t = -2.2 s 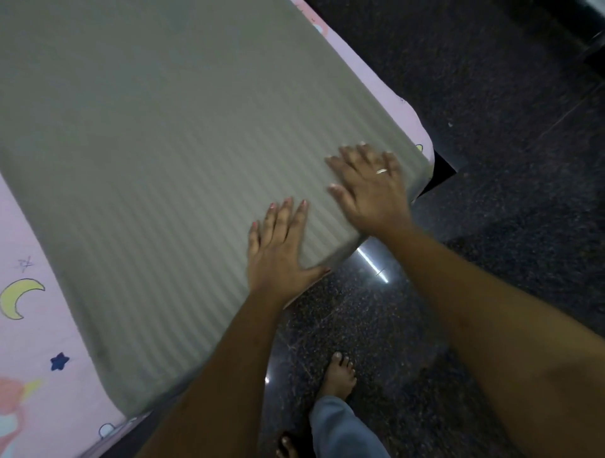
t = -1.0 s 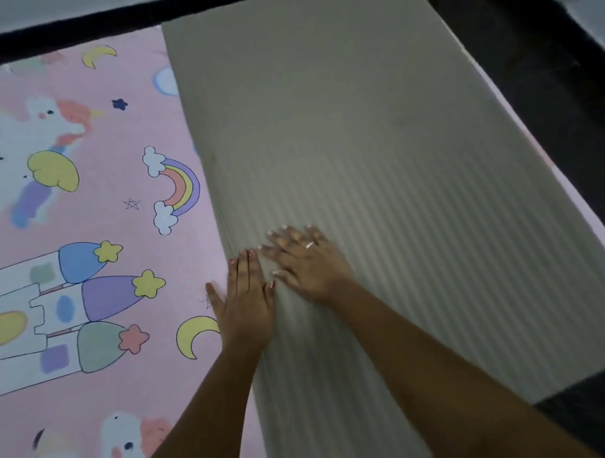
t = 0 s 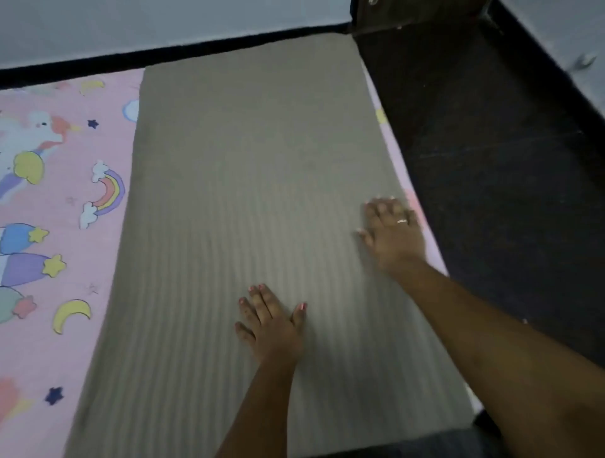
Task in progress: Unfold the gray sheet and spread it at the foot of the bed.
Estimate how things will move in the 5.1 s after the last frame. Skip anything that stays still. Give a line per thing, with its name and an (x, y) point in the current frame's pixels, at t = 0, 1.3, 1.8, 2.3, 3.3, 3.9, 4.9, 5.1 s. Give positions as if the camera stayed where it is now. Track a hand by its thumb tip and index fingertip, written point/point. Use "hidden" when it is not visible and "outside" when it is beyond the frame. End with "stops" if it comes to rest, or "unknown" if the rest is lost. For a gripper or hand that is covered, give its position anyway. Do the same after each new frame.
left hand: (300, 302)/(258, 286) (360, 249)/(323, 242) (381, 169)/(344, 181) (372, 158)/(339, 168) (297, 76)/(271, 78) (242, 55)/(214, 59) (221, 50)/(219, 67) (263, 41)/(260, 57)
right hand: (361, 228)/(369, 202) (353, 240)/(335, 229) (347, 176)/(327, 173) (339, 108)/(324, 97) (285, 44)/(279, 41) (243, 52)/(258, 65) (251, 56)/(262, 62) (284, 40)/(294, 54)

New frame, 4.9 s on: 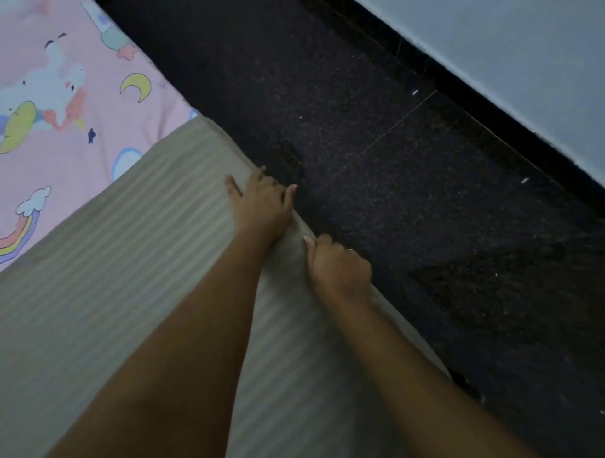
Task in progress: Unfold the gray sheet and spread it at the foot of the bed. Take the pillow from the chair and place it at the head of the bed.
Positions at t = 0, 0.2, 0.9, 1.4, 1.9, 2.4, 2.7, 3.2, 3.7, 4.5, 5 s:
left hand: (292, 186)/(283, 190) (340, 244)/(331, 242) (344, 283)/(340, 272) (250, 156)/(236, 149) (325, 218)/(313, 211) (202, 345)/(191, 308) outside/(74, 422) outside outside unknown
right hand: (306, 241)/(323, 253) (358, 287)/(369, 298) (347, 307)/(358, 282) (262, 228)/(279, 203) (366, 307)/(377, 310) (216, 394)/(232, 346) outside outside/(149, 421) outside unknown

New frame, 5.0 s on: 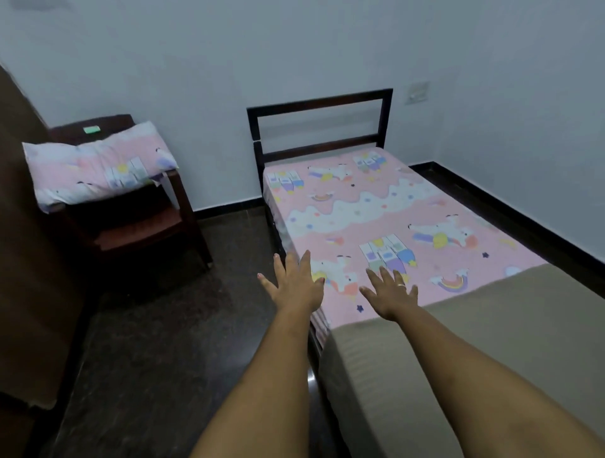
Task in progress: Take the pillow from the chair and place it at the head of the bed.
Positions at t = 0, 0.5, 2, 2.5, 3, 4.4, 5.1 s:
pink and white unicorn-print pillow: (100, 168) (100, 168) (100, 168) (106, 167) (113, 174) (182, 110) (241, 120)
left hand: (322, 273)/(306, 248) (212, 183)/(198, 165) (88, 158)/(86, 167) unknown
right hand: (362, 287)/(369, 268) (245, 181)/(251, 170) (94, 133)/(93, 127) (93, 146)/(94, 142) (96, 148)/(107, 147) (193, 100)/(200, 107) (250, 93)/(248, 81)

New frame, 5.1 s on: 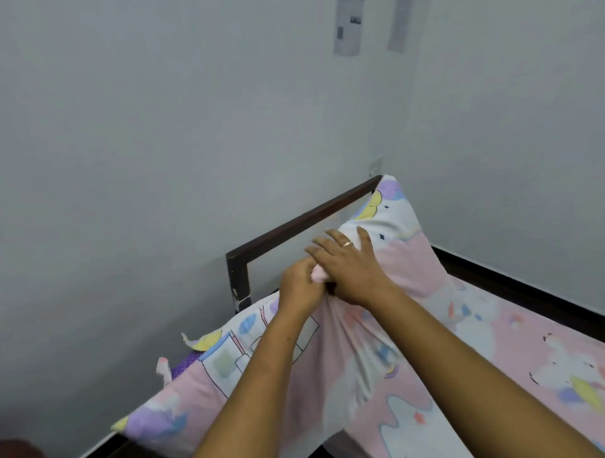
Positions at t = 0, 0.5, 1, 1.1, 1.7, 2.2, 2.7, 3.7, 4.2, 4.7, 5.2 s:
pink and white unicorn-print pillow: (312, 342) (332, 312) (348, 304) (350, 299) (343, 268) (333, 277) (317, 282) (309, 273) stops
left hand: (324, 273)/(326, 277) (283, 301)/(269, 272) (292, 271)/(286, 273) (296, 269)/(290, 277) (314, 222)/(319, 236) (319, 234)/(312, 244) (310, 242)/(298, 247) (326, 320)/(334, 300) (286, 359)/(286, 342) (342, 358)/(337, 343) (478, 396)/(477, 377)
right hand: (328, 277)/(310, 247) (345, 255)/(336, 249) (375, 240)/(370, 239) (377, 237)/(374, 234) (385, 207)/(379, 206) (366, 214)/(362, 212) (326, 257)/(340, 245) (358, 298)/(365, 288) (312, 371)/(315, 367) (352, 354)/(352, 344) (479, 391)/(481, 380)

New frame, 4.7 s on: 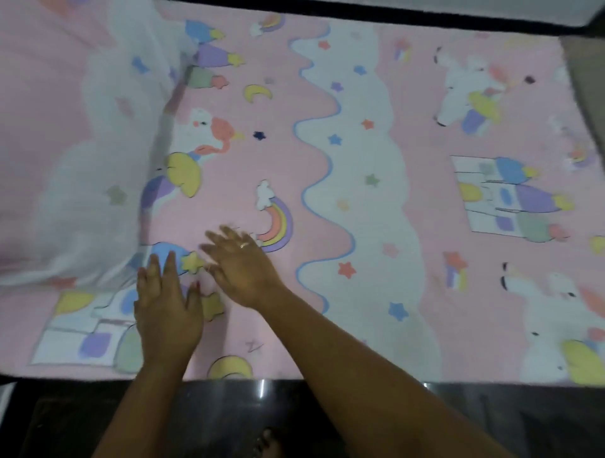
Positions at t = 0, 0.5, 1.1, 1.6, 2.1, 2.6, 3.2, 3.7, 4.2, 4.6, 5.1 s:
left hand: (196, 287)/(173, 260) (401, 189)/(393, 163) (466, 168)/(450, 150) (462, 174)/(444, 155) (374, 222)/(365, 205) (299, 357)/(286, 323) (356, 325)/(339, 296) (521, 354)/(529, 323) (552, 347)/(547, 312) outside/(576, 338) outside
right hand: (211, 262)/(203, 241) (400, 181)/(395, 164) (502, 152)/(507, 135) (515, 151)/(531, 140) (381, 218)/(377, 197) (341, 405)/(315, 375) (372, 347)/(358, 323) (591, 364)/outside (595, 334)/(601, 313) outside outside

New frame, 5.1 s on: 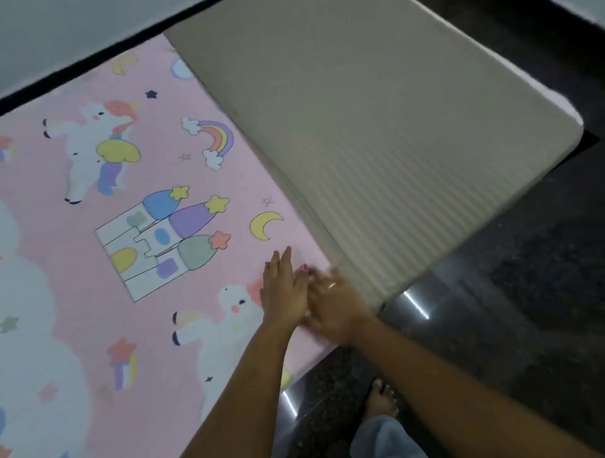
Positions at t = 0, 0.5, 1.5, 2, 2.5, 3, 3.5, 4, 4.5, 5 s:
left hand: (301, 264)/(288, 245) (282, 209)/(266, 197) (274, 113)/(259, 108) (308, 95)/(289, 85) (318, 75)/(291, 73) (329, 64)/(305, 57) (335, 91)/(320, 83) (371, 246)/(346, 241) (424, 256)/(388, 244) (456, 213)/(425, 197)
right hand: (298, 311)/(298, 285) (318, 248)/(310, 219) (338, 74)/(347, 65) (335, 68)/(326, 61) (365, 6)/outside outside (337, 82)/(328, 72) (380, 245)/(358, 233) (421, 225)/(400, 206) (488, 158)/(484, 140)

